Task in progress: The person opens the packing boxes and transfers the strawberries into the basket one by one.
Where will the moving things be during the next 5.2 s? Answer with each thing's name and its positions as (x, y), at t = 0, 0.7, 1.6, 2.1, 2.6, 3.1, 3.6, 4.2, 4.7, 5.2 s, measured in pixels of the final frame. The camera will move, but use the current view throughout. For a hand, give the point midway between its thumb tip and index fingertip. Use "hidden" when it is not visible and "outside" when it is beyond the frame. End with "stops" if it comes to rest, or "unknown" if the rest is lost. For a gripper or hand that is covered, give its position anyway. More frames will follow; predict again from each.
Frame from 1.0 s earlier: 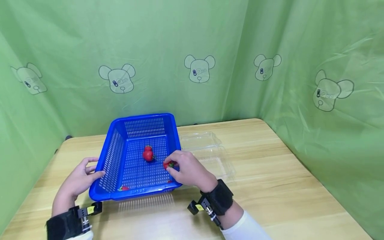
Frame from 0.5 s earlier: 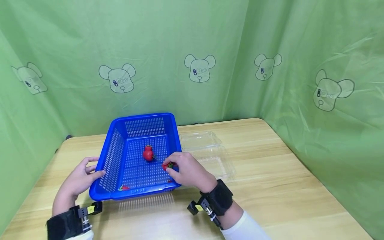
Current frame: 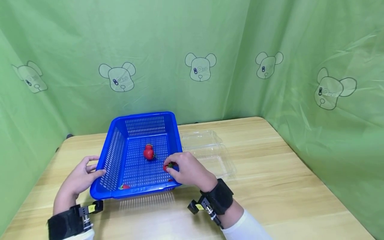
right hand: (175, 168) (175, 169) (179, 162) (187, 157) (194, 154) (197, 164) (197, 167) (199, 170) (201, 173) (202, 174)

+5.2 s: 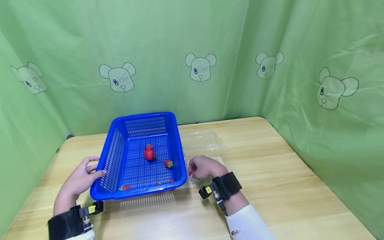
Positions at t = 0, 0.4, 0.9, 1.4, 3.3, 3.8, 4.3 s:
red strawberry with green leaves: (192, 171) (192, 171) (192, 170) hidden (192, 156) (191, 155) hidden

